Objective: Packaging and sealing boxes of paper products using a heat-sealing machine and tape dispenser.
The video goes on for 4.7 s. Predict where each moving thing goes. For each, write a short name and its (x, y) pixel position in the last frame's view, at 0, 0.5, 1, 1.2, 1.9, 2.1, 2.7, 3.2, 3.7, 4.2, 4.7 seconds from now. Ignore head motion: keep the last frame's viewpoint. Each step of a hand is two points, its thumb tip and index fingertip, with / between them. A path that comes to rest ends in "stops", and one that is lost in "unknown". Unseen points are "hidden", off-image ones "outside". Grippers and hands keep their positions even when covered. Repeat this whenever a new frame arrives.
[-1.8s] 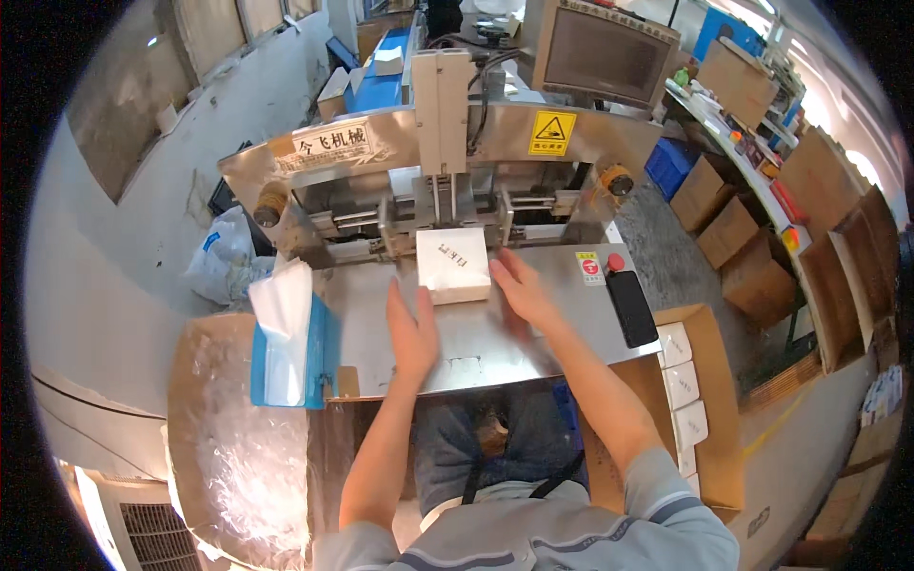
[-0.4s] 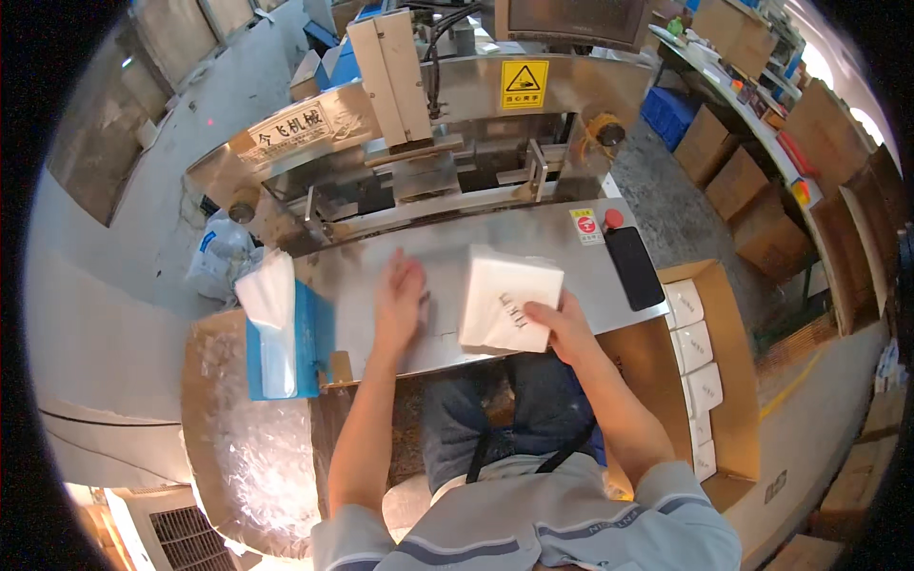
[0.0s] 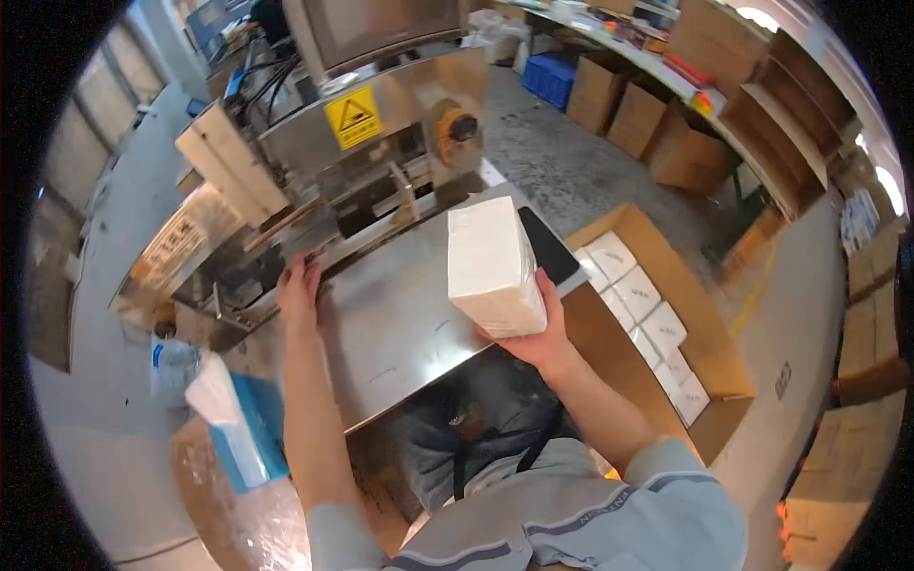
white wrapped tissue pack: (494, 268) (488, 290) (379, 386) (400, 377) (530, 351) (672, 328) (681, 364) stops
clear plastic bag: hidden hidden hidden hidden hidden hidden hidden hidden (223, 395) (395, 394) (438, 412)
left hand: (298, 260)/(298, 262) (192, 456)/(178, 456) (352, 432)/(341, 397) (347, 384)/(375, 346) (460, 371)/(452, 340) (443, 372)/(444, 343) (409, 389)/(416, 370) (205, 386)/(184, 385) (193, 393)/(194, 396) (383, 393)/(382, 378) (433, 414)/(430, 420)
right hand: (546, 271)/(496, 264) (511, 304)/(520, 252) (408, 428)/(413, 308) (440, 392)/(433, 319) (543, 370)/(563, 293) (668, 348)/(689, 296) (689, 374)/(702, 370) (660, 331)/(663, 323) (617, 300)/(616, 284) (463, 384)/(460, 325) (463, 384)/(461, 375)

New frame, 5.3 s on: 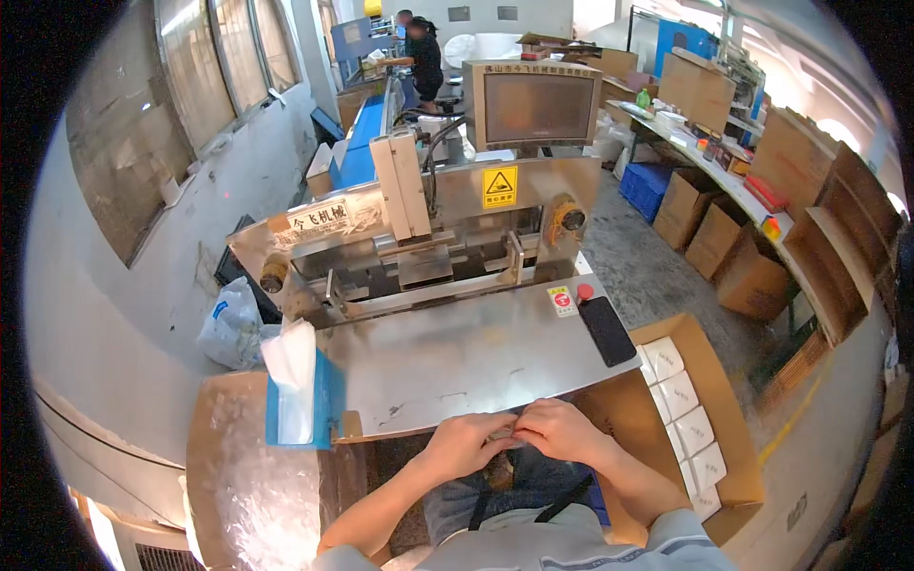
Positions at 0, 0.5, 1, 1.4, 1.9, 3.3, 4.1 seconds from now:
clear plastic bag: (506, 434) (498, 440) (491, 423) (483, 400) (473, 393) (402, 273) (423, 314)
left hand: (513, 442)/(519, 420) (486, 442)/(482, 440) (463, 437)/(460, 434) (453, 411)/(450, 403) (444, 389)/(441, 388) (385, 271)/(373, 255) (461, 374)/(437, 355)
right hand: (524, 438)/(526, 431) (539, 449)/(536, 446) (533, 425)/(534, 421) (526, 396)/(523, 393) (513, 379)/(512, 378) (402, 298)/(403, 289) (439, 298)/(436, 276)

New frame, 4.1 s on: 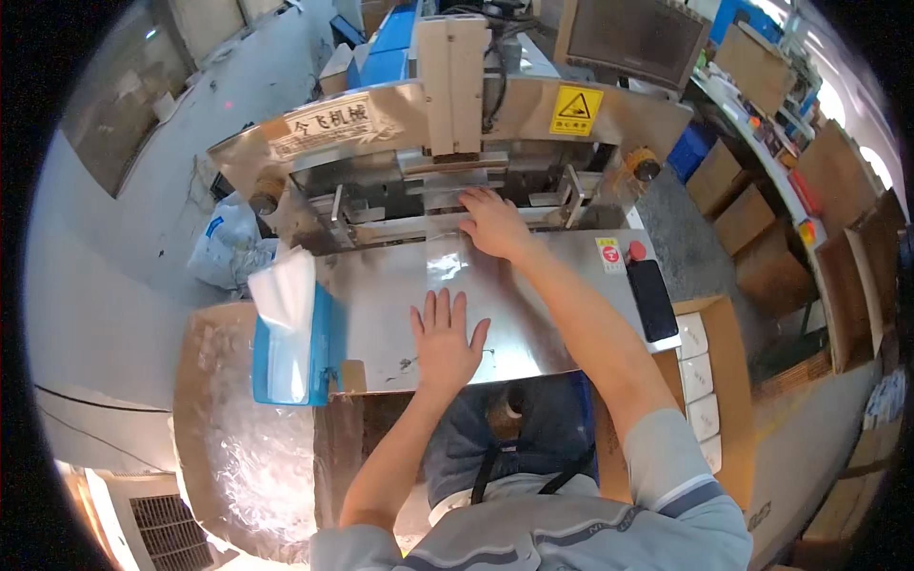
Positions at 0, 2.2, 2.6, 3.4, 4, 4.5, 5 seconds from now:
white wrapped tissue pack: hidden (462, 249) (478, 276) (548, 372) (741, 473) (673, 505) hidden
left hand: (486, 324)/(461, 298) (444, 294)/(408, 275) (459, 296)/(441, 279) (539, 346)/(524, 304) (440, 225)/(433, 220) (301, 305)/(298, 283) (259, 360)/(256, 341)
right hand: (468, 227)/(467, 200) (527, 285)/(530, 267) (515, 271)/(516, 259) (564, 382)/(560, 311) (732, 479)/(753, 458) (688, 496)/(689, 493) (730, 426)/(735, 423)

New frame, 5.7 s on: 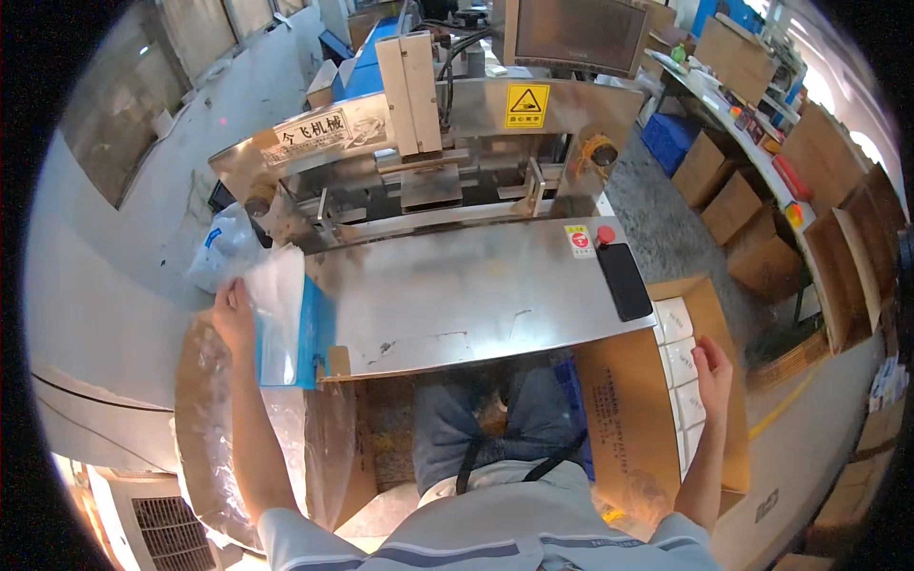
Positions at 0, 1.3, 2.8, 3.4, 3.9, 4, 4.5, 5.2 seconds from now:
clear plastic bag: (274, 297) (496, 406) (442, 216) (439, 242) (438, 237) (443, 240) hidden hidden
left hand: (242, 283)/(239, 283) (482, 395)/(482, 386) (439, 211)/(417, 192) (481, 316)/(454, 292) (470, 311)/(430, 283) (464, 309)/(419, 283) unknown
right hand: (703, 352)/(705, 341) (506, 389)/(514, 381) (453, 222)/(454, 195) (453, 220)/(451, 195) (448, 198)/(452, 176) (446, 196)/(450, 174) (463, 204)/(468, 184) (473, 229)/(488, 219)

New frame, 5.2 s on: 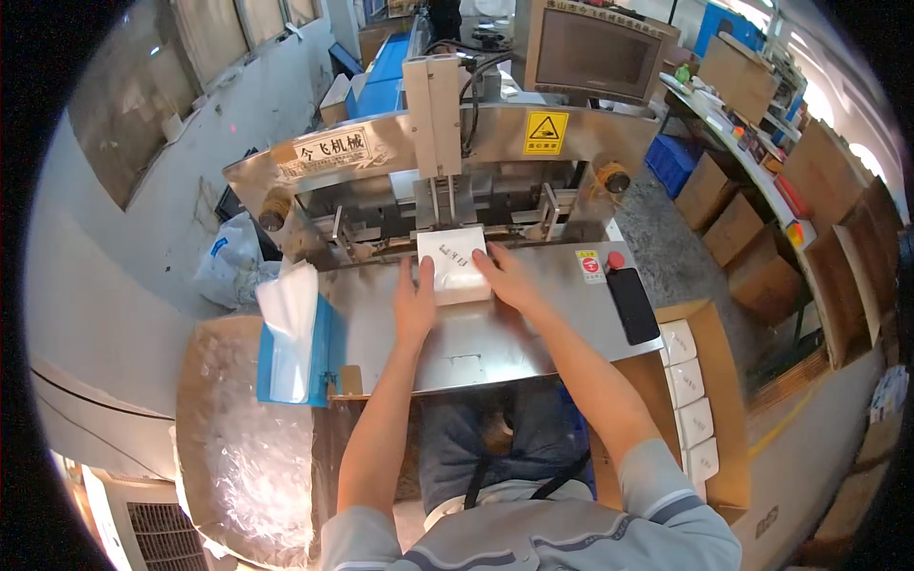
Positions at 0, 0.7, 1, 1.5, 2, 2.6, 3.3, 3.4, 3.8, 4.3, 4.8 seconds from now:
white wrapped tissue pack: (454, 266) (472, 310) (474, 308) (516, 329) (738, 447) (700, 494) (705, 489) (705, 489) hidden hidden hidden
large cardboard box: (677, 411) (677, 411) (677, 411) (677, 411) (677, 411) (677, 411) (677, 411) (677, 411) (719, 396) (717, 402) (705, 411)
left hand: (434, 263)/(416, 261) (441, 350)/(426, 315) (429, 296)/(424, 280) (449, 271)/(441, 259) (457, 247)/(444, 251) (350, 299)/(345, 278) (318, 364)/(306, 340) (394, 370)/(390, 341) (503, 332)/(490, 300) (528, 340)/(517, 305) (480, 358)/(506, 326)
right hand: (479, 255)/(492, 244) (492, 348)/(508, 272) (488, 348)/(506, 270) (535, 364)/(552, 308) (742, 466)/(766, 439) (704, 494)/(708, 492) (743, 500)/(758, 502) (723, 503)/(729, 510) (672, 492)/(700, 489) (660, 511)/(684, 501) (660, 511)/(673, 503)

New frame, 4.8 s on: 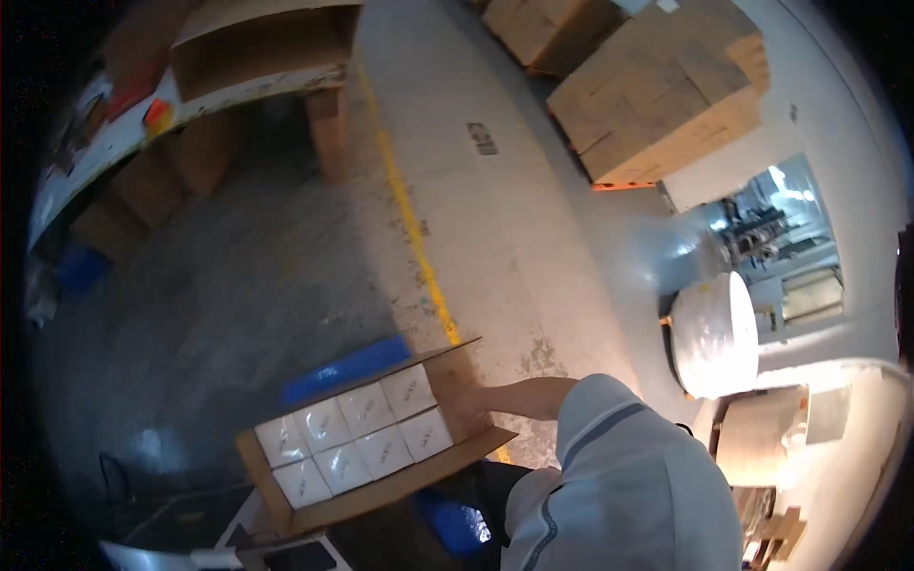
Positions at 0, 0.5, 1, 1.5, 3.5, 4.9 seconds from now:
large cardboard box: (368, 435) (368, 421) (355, 397) (362, 437) (356, 442) (372, 413)
left hand: outside outside (315, 546)/outside (293, 549)/outside (432, 384)/(439, 403) (452, 367)/(470, 364)
right hand: (461, 414)/(452, 392) (478, 404)/(454, 387) (475, 368)/(446, 371) (488, 398)/(455, 397) (495, 149)/(497, 151) (279, 428)/(268, 445)

